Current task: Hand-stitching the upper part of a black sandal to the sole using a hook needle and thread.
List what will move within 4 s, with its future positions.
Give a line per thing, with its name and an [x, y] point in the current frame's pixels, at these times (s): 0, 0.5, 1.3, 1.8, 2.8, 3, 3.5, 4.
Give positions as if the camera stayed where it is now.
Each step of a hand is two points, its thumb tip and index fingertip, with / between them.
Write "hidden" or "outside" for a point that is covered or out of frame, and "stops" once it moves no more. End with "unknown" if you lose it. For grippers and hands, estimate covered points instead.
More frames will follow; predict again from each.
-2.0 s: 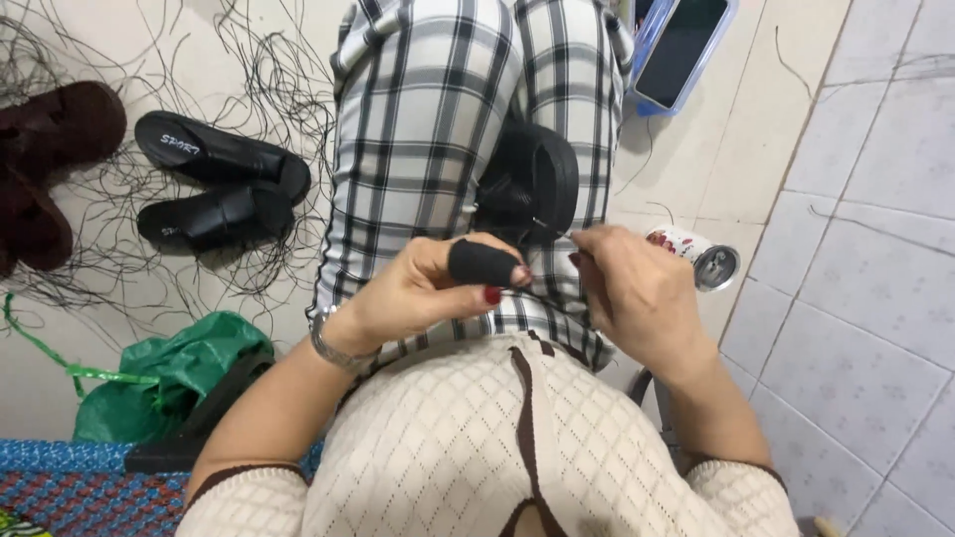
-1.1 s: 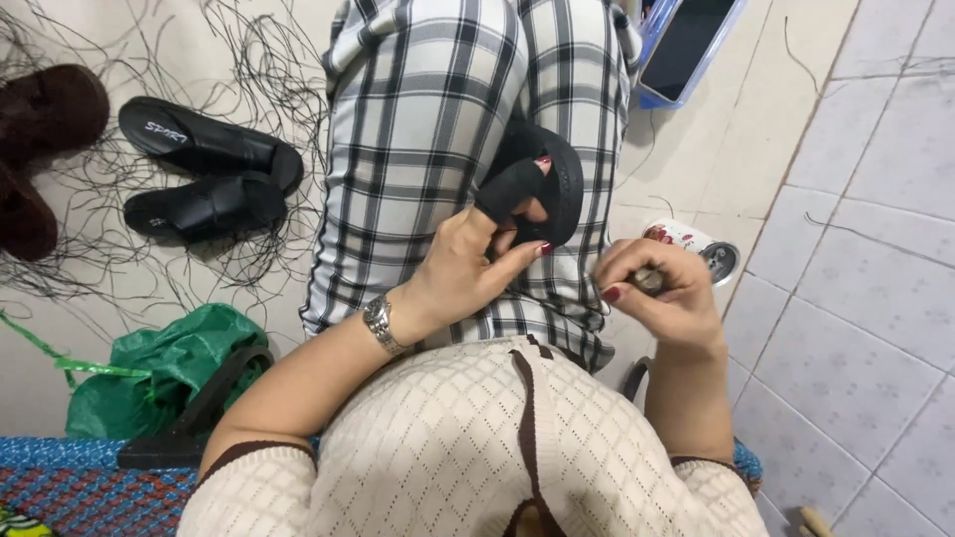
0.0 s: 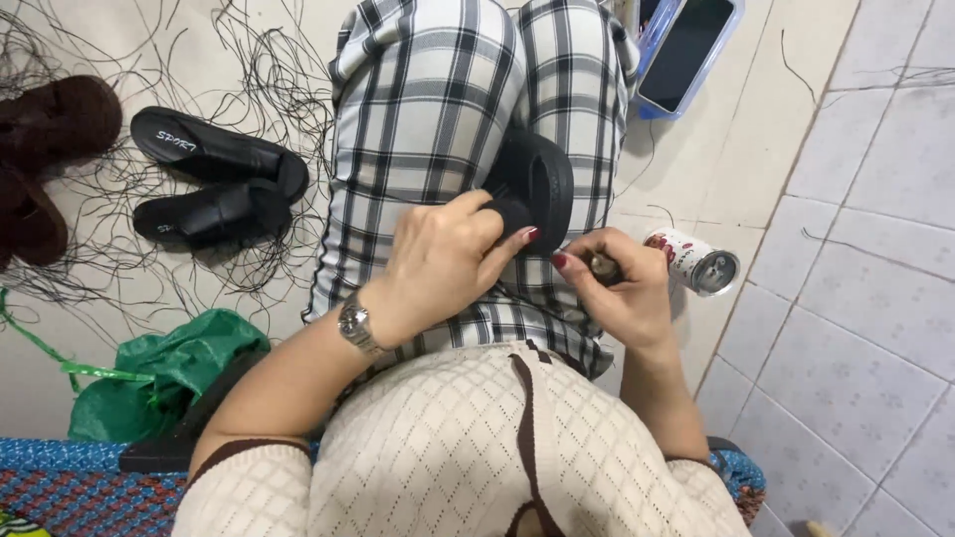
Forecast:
black sandal: [533, 185] [529, 178] [553, 192] [553, 185] [533, 202] [533, 202] [536, 192] [540, 182]
hook needle with wooden handle: [601, 265] [574, 340] [624, 259] [599, 239] [595, 277] [585, 270] [623, 297] [629, 280]
black stitching thread: [549, 254] [389, 201] hidden hidden [530, 262] [539, 264] [561, 278] [568, 271]
left hand: [527, 233]/[485, 251] [539, 271]/[489, 275] [564, 206]/[511, 193] [545, 148]/[496, 186] [513, 307]/[484, 307] [520, 288]/[531, 263] [532, 252]/[532, 227] [552, 251]/[544, 223]
right hand: [559, 260]/[564, 256] [549, 342]/[530, 344] [631, 265]/[579, 225] [600, 244]/[575, 223] [588, 279]/[590, 267] [588, 277]/[578, 263] [587, 304]/[589, 273] [592, 291]/[597, 296]

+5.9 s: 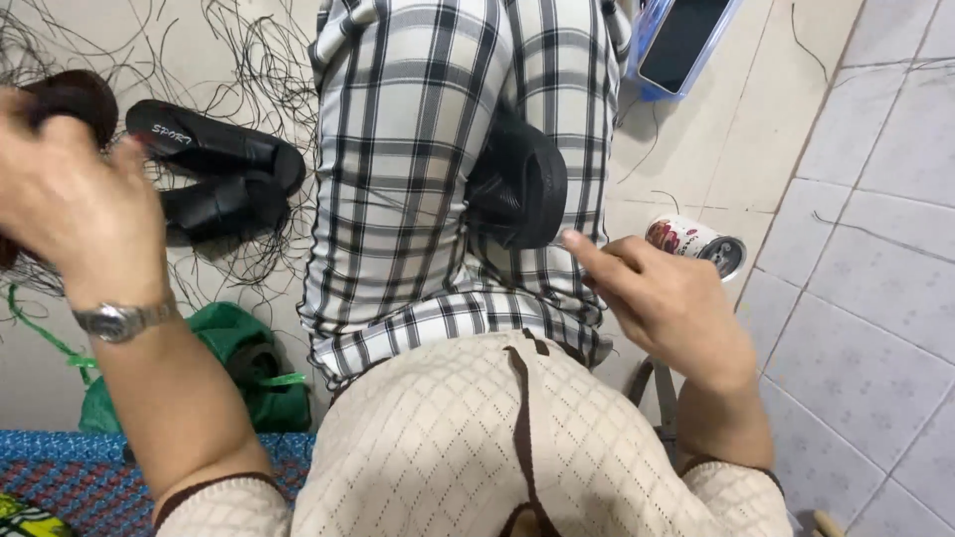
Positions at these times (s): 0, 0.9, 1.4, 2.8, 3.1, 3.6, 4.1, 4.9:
black sandal: [519, 182] [565, 186] [559, 183] [485, 185] [526, 177] stops
hook needle with wooden handle: [600, 257] [609, 244] [596, 238] hidden [587, 242] [582, 245] [574, 257] [633, 285]
black stitching thread: [395, 191] hidden hidden hidden [522, 253] [490, 263] [522, 248] [559, 269]
left hand: [144, 110]/[98, 132] [567, 164]/[517, 189] [572, 177]/[509, 190] [487, 286]/[458, 295] [504, 308]/[520, 292] [442, 320]/[439, 316] [509, 260]/[511, 239] [533, 248]/[527, 217]
right hand: [601, 265]/[575, 232] [617, 257]/[587, 222] [606, 247]/[579, 225] [533, 179]/[518, 138] [582, 261]/[579, 237] [581, 258]/[580, 242] [575, 260]/[570, 250] [581, 293]/[582, 289]

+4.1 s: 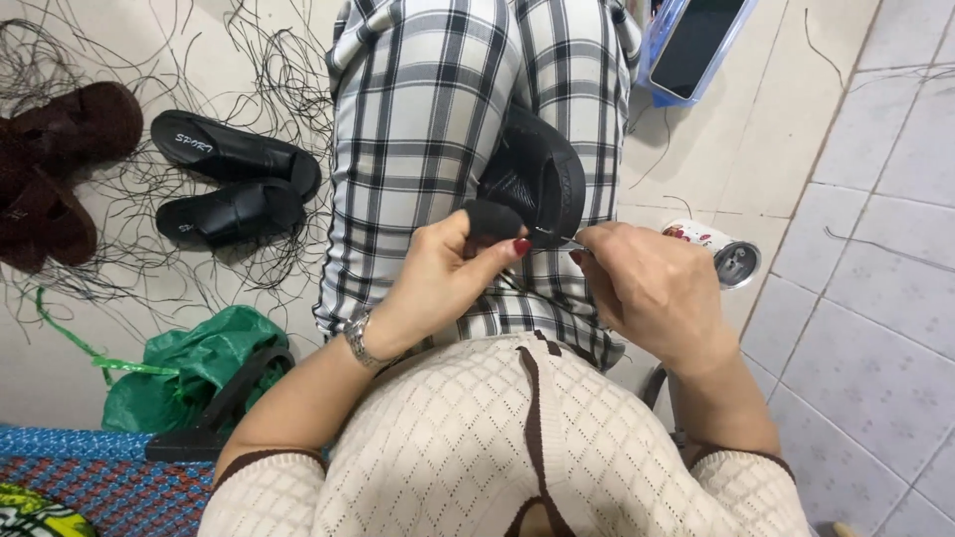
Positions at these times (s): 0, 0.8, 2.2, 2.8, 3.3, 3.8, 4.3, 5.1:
black sandal: [536, 175] [543, 167] [530, 182] [540, 166] [534, 173] [559, 178] [567, 184] [558, 173]
hook needle with wooden handle: [585, 248] [644, 274] [909, 284] [621, 253] [631, 262] [637, 249] [613, 240] [603, 248]
black stitching thread: [534, 239] [570, 259] [644, 246] [557, 235] [409, 182] hidden hidden hidden
left hand: [521, 251]/[523, 230] [544, 240]/[538, 209] [253, 120]/[227, 138] [535, 209]/[501, 232] [234, 98]/[210, 88] [556, 213]/[512, 186] [582, 195]/[520, 182] [572, 219]/[530, 190]
right hand: [586, 251]/[581, 240] [592, 283]/[594, 278] outside/[903, 286] [563, 233]/[567, 244] [626, 270]/[596, 238] [644, 255]/[581, 223] [624, 249]/[591, 222] [590, 264]/[581, 235]

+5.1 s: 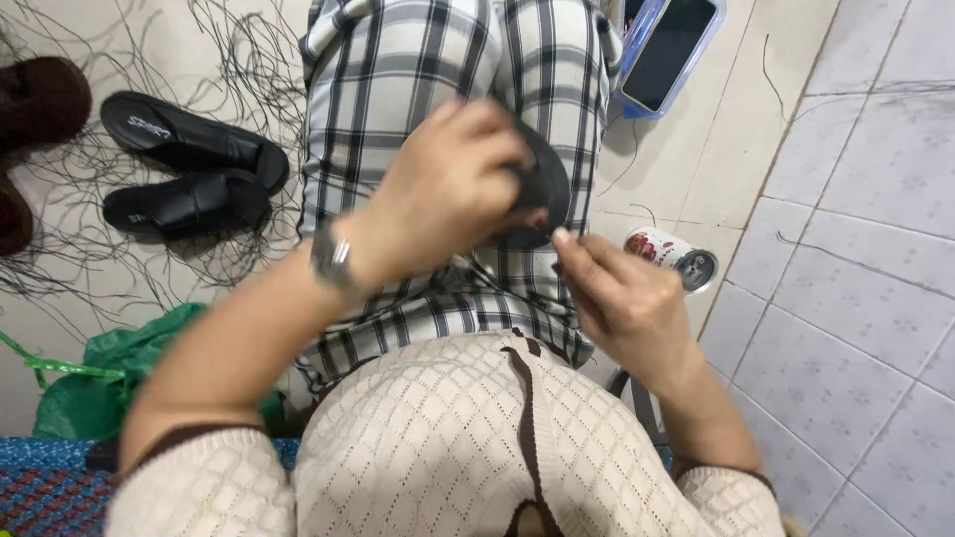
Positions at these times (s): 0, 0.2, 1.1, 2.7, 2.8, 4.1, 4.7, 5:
black sandal: [537, 176] [509, 188] [515, 180] [515, 186] [515, 186] [515, 186] [540, 179] [550, 186]
hook needle with wooden handle: [579, 251] [561, 275] [605, 302] [840, 298] [652, 280] hidden [604, 258] [612, 259]
black stitching thread: hidden [354, 206] [538, 285] [406, 207] [385, 198] [385, 172] hidden hidden
left hand: [550, 221]/[510, 191] [487, 285]/[461, 286] [518, 252]/[516, 231] [357, 163]/[326, 165] [483, 243]/[469, 233] [261, 154]/[226, 140] [546, 218]/[503, 196] [566, 203]/[515, 193]
right hand: [566, 266]/[559, 237] [560, 286]/[557, 267] [559, 306]/[562, 302] [834, 276]/[816, 266] [675, 267]/[663, 229] [602, 335]/[576, 312] [601, 258]/[563, 233] [605, 264]/[575, 225]

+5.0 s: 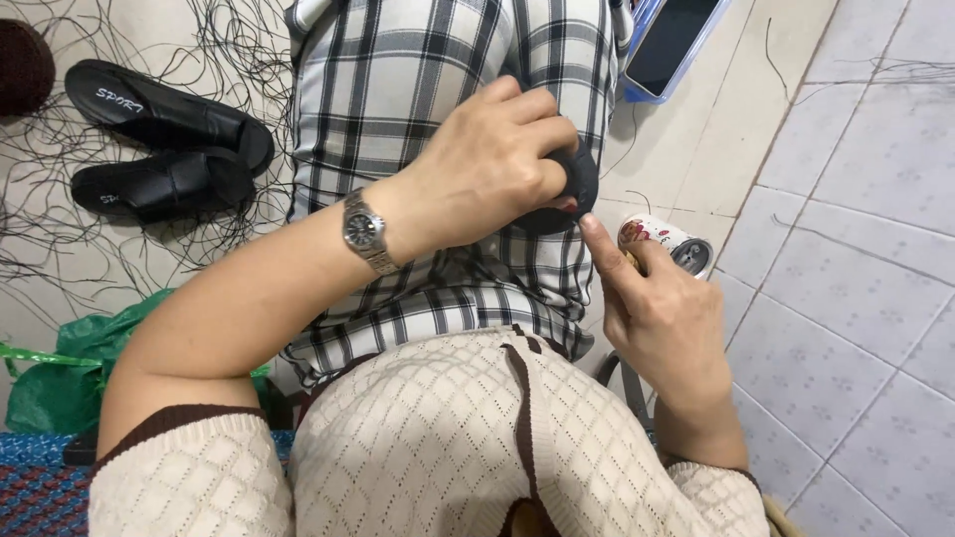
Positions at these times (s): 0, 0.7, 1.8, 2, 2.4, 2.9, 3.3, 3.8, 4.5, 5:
black sandal: [567, 179] [557, 165] [529, 179] [523, 174] [517, 171] [519, 172] [521, 169] [523, 177] [531, 168] [518, 176]
hook needle with wooden handle: [627, 255] [590, 246] [601, 283] [599, 274] [601, 283] [583, 260] [560, 251] [658, 296] [599, 273] [576, 265]
black stitching thread: hidden [350, 174] hidden hidden hidden hidden [512, 247] [537, 274] [372, 165] [373, 179]
left hand: [581, 196]/[528, 185] [563, 226]/[516, 194] [513, 252]/[515, 227] [510, 269]/[518, 250] [520, 275]/[522, 268] [522, 274]/[523, 270] [502, 272]/[507, 255] [509, 281]/[524, 263] [545, 236]/[510, 226] [503, 307]/[501, 296]
right hand: [617, 260]/[589, 220] [572, 259]/[575, 229] [604, 292]/[576, 264] [596, 287]/[567, 258] [603, 291]/[566, 256] [594, 267]/[558, 233] [570, 266]/[554, 238] [631, 308]/[621, 266] [602, 271]/[564, 246] [580, 272]/[574, 256]

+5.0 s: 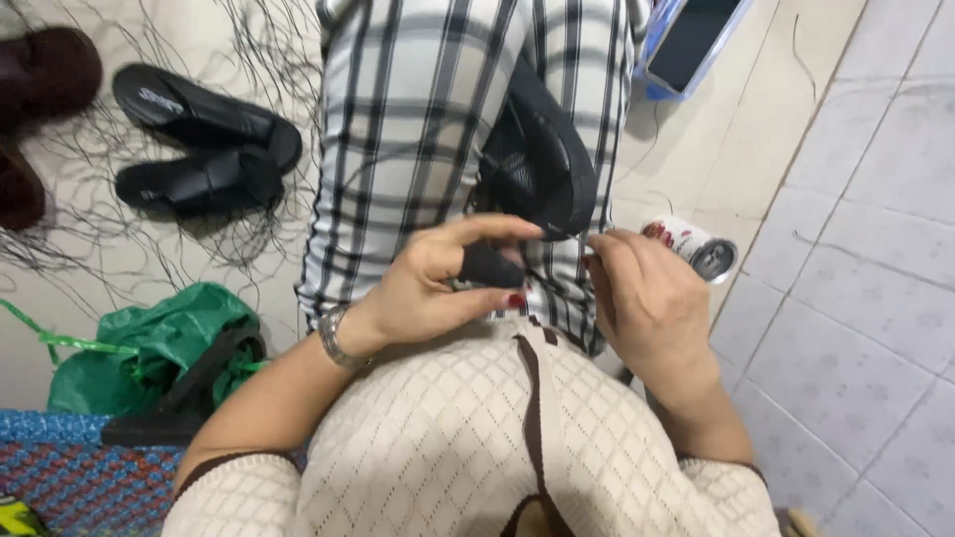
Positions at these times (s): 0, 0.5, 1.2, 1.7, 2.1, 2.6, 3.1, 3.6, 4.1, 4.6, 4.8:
black sandal: [537, 157] [539, 151] [537, 157] [536, 158] [542, 152] [539, 155] [553, 152] [557, 140] [556, 140] [563, 172] [562, 170]
hook needle with wooden handle: [594, 246] [639, 260] [642, 265] [925, 309] [613, 268] [625, 260] [638, 253] [625, 240] [620, 237] [608, 236] [601, 233]
black stitching thread: [395, 157] [410, 140] [582, 250] [428, 164] [560, 241] [464, 167] [388, 154] [388, 154] [388, 154] [368, 143] [361, 155]
left hand: [521, 285]/[518, 274] [533, 254]/[540, 230] [525, 240]/[527, 229] [288, 118]/[261, 115] [549, 223]/[506, 236] [420, 153]/[379, 166] [580, 240]/[528, 213] [577, 227]/[527, 210] [577, 244]/[523, 211] [577, 165]/[540, 179] [591, 161]/[550, 172]
right hand: [599, 253]/[592, 237] [634, 272]/[615, 246] [604, 272]/[588, 272] [923, 260]/[903, 283] [566, 242]/[565, 246] [616, 341]/[579, 329] [645, 265]/[593, 224] [630, 250]/[593, 219] [614, 258]/[587, 222] [609, 255]/[587, 231] [596, 246]/[581, 229]

